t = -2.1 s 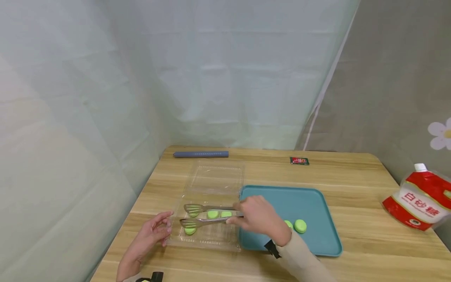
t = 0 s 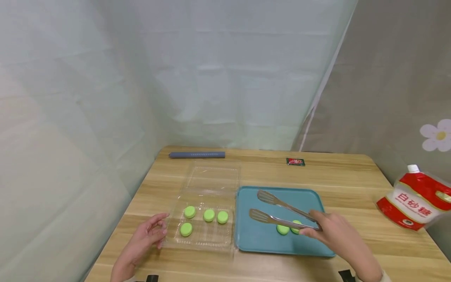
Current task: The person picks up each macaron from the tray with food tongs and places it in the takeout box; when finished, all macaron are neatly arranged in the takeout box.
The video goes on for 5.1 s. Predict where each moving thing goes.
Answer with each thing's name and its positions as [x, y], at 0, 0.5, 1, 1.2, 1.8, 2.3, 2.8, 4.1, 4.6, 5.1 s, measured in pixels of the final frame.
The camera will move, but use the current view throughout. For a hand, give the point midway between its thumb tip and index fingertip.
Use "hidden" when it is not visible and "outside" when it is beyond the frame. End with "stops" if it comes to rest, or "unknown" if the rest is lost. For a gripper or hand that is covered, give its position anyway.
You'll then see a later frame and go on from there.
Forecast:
metal food tongs: [288, 214] [302, 226] [307, 233] [309, 234] [309, 234] [305, 231] [300, 224] [257, 202] [239, 210] [232, 221]
green macaron: [283, 229] [283, 229] [283, 229] [283, 229] [284, 226] [279, 224] [273, 217] [229, 201] [213, 211] [208, 227]
right hand: [298, 231] [311, 241] [316, 248] [317, 248] [317, 248] [314, 246] [309, 236] [270, 214] [249, 217] [242, 228]

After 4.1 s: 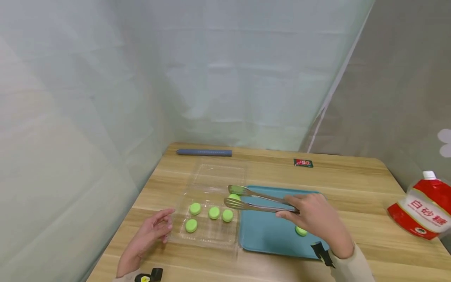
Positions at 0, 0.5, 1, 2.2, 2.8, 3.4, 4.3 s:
metal food tongs: [262, 202] [244, 209] [237, 220] [236, 220] [255, 217] [277, 220] [317, 236]
green macaron: [234, 200] [217, 209] [213, 224] [209, 234] stops
right hand: [275, 215] [253, 216] [246, 227] [243, 225] [260, 224] [283, 231] [322, 249]

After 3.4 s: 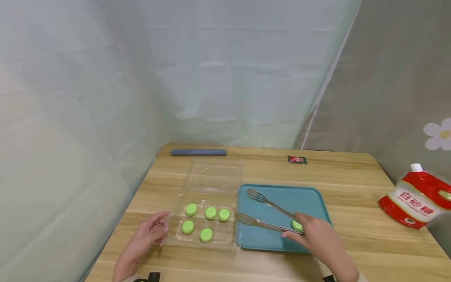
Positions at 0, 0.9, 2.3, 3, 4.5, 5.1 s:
metal food tongs: [274, 217] [313, 231] [320, 236] [300, 231] [251, 221] [246, 222]
green macaron: [297, 225] [297, 225] [294, 222] [274, 218] [225, 216] [223, 224]
right hand: [280, 228] [319, 244] [325, 251] [305, 247] [258, 229] [255, 231]

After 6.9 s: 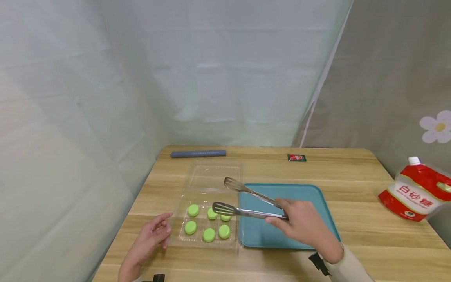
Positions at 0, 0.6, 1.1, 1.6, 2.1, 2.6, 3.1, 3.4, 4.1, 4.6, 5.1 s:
metal food tongs: [256, 204] [284, 198] [314, 193] [343, 196] [360, 200] [359, 202] [357, 204] [357, 206] [357, 210] [359, 214] [361, 217]
right hand: [262, 213] [289, 211] [321, 211] [349, 216] [363, 219] [363, 220] [361, 221] [359, 222] [355, 228] [356, 226] [335, 205]

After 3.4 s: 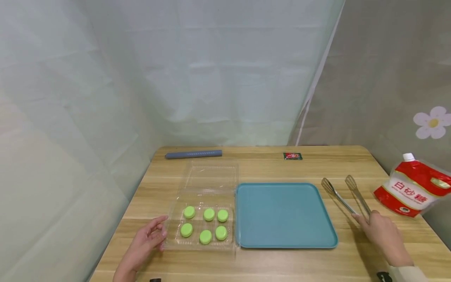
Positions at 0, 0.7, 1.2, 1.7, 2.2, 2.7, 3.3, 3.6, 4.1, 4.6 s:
metal food tongs: [354, 204] [353, 209] [355, 212] [357, 216] stops
right hand: [356, 220] [352, 225] [353, 224] [331, 204] [291, 181] [257, 170] [234, 181] [230, 182] [230, 176] [230, 173]

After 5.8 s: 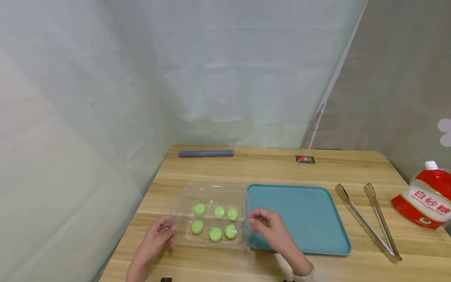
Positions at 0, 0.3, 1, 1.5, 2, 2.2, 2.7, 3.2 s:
right hand: [241, 221] [241, 227] [239, 237] [240, 248] stops

